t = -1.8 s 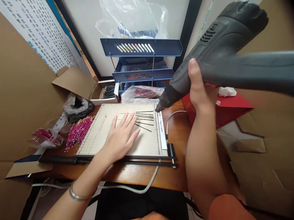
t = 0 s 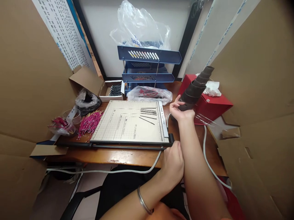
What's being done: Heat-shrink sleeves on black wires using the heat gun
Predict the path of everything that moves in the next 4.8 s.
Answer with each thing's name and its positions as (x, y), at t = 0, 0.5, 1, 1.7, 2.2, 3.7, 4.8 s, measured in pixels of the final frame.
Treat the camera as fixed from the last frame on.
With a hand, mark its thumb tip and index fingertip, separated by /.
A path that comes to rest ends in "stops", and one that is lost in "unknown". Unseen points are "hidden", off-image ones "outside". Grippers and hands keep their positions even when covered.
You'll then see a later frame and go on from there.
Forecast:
bunch of short black wires: (147, 114) (147, 114) (147, 114) (150, 114) (151, 114) (153, 120) (151, 124)
left hand: (178, 143)/(182, 154) (191, 156)/(185, 148) (189, 166)/(189, 166) (150, 112)/(150, 108) (151, 112)/(149, 106) (149, 124)/(147, 127) (150, 133)/(144, 130)
right hand: (189, 107)/(185, 97) (198, 100)/(183, 99) (174, 98)/(169, 106) (161, 105)/(162, 103) (161, 108)/(160, 104) (162, 107)/(162, 104) (154, 115)/(159, 104)

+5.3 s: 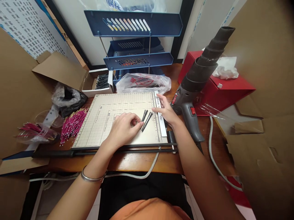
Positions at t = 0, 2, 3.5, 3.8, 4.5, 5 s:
bunch of short black wires: (146, 120) (98, 78) hidden hidden hidden hidden
left hand: (143, 122)/(139, 125) (92, 89)/(91, 88) unknown
right hand: (151, 109)/(154, 94) (156, 101)/(156, 92) (157, 98)/(156, 90) stops

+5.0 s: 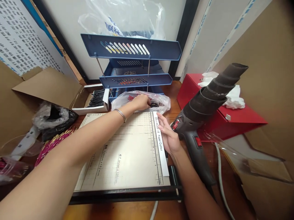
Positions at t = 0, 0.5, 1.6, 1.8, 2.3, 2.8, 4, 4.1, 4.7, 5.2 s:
bunch of short black wires: hidden (154, 104) (147, 123) (145, 128) (145, 133) (146, 132) (145, 135) stops
right hand: (158, 125)/(156, 114) (158, 124)/(156, 114) (157, 126)/(155, 114) (154, 129)/(153, 115) (150, 136)/(149, 122) (150, 132)/(152, 133) (149, 136)/(150, 138) (149, 136)/(150, 138) (149, 131)/(150, 133) (148, 130)/(149, 133)

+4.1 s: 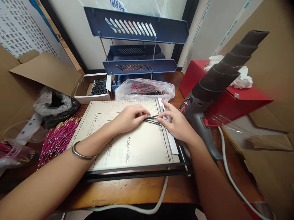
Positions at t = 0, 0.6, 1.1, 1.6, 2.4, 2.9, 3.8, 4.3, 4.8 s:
left hand: (147, 115)/(150, 117) (147, 113)/(148, 114) (151, 116)/(151, 118) (152, 117)/(154, 119) (151, 115)/(151, 117) (149, 117)/(149, 119) (150, 114)/(149, 116) (151, 115)/(152, 117) (149, 121)/(147, 122)
right hand: (156, 120)/(157, 122) (156, 115)/(156, 118) (156, 113)/(155, 117) (155, 114)/(154, 119) (160, 118)/(154, 113) (160, 120)/(158, 121) (160, 117)/(156, 116) (162, 118)/(156, 116) (160, 123)/(157, 123)

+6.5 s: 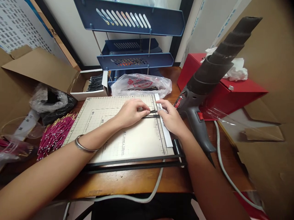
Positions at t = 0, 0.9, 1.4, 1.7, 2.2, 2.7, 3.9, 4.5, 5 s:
left hand: (149, 111)/(150, 113) (156, 124)/(154, 110) (165, 139)/(158, 116) (166, 140)/(159, 115) (162, 136)/(158, 117) (161, 133)/(156, 117) (148, 109)/(149, 112) stops
right hand: (159, 112)/(155, 103) (157, 112)/(156, 96) (159, 111)/(155, 97) (156, 108)/(154, 98) (155, 107)/(155, 98) stops

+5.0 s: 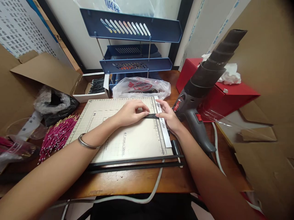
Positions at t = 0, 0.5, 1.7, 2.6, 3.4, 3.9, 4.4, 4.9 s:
single short black wire: hidden hidden hidden (147, 110) (146, 106) stops
left hand: (148, 112)/(149, 114) (148, 114)/(149, 115) (147, 114)/(148, 114) (142, 110)/(142, 112) (143, 104)/(143, 106) (148, 105)/(148, 106) stops
right hand: (155, 114)/(156, 101) (153, 116)/(155, 100) (152, 116)/(155, 100) (156, 111)/(157, 100) (149, 106)/(150, 105) stops

